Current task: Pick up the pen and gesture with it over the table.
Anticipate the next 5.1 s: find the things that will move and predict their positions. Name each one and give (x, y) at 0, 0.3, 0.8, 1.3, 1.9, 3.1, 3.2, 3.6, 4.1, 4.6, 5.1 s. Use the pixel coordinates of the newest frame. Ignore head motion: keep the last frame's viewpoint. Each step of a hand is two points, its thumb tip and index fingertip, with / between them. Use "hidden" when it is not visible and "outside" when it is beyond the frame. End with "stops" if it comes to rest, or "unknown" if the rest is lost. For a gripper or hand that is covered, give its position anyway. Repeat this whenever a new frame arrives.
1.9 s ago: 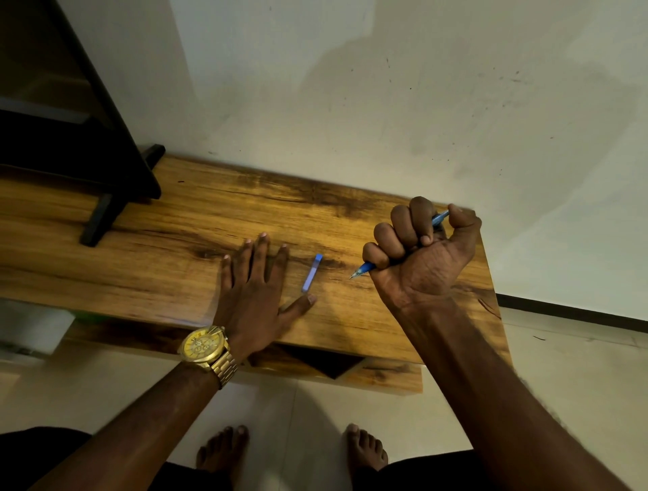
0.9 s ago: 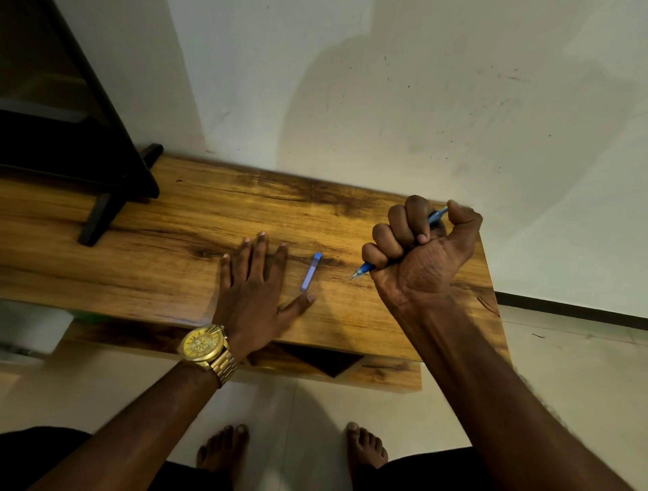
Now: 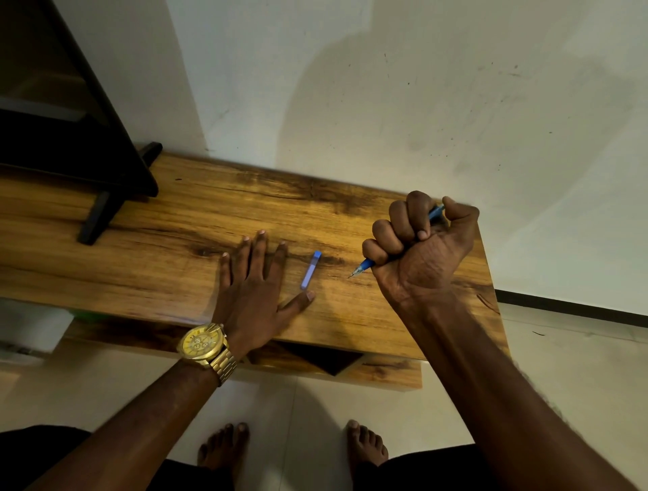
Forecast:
blue pen: (399, 240) (403, 240) (404, 239) (403, 238) (400, 238) (404, 239) (407, 238) (405, 241) (383, 250) (359, 236) (351, 272)
left hand: (311, 291)/(282, 239) (311, 292)/(282, 239) (311, 291)/(281, 239) (311, 291)/(282, 239) (310, 290)/(281, 240) (308, 289)/(282, 241) (307, 279)/(289, 244) (316, 271)/(295, 276) (325, 278)/(300, 277) (326, 281)/(304, 272) (297, 284)/(275, 232)
right hand: (439, 198)/(424, 234) (447, 199)/(428, 235) (447, 198)/(429, 233) (444, 199)/(426, 235) (441, 197)/(424, 236) (450, 205)/(434, 236) (453, 205)/(435, 236) (442, 213)/(431, 238) (423, 217)/(413, 244) (375, 200)/(358, 211) (336, 248)/(349, 252)

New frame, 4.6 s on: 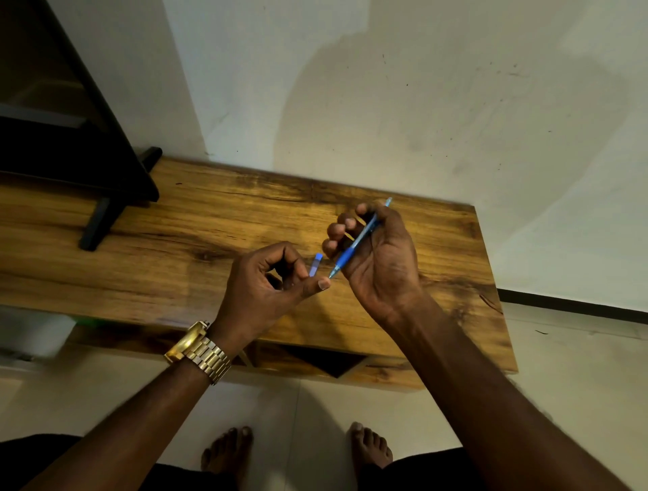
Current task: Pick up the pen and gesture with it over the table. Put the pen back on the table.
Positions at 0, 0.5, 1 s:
blue pen: (360, 238) (353, 274) (345, 281)
left hand: (328, 283)/(306, 275) (299, 287)/(276, 234) (297, 284)/(280, 236)
right hand: (376, 202)/(359, 212) (337, 250)/(350, 254) (365, 246)/(374, 244)

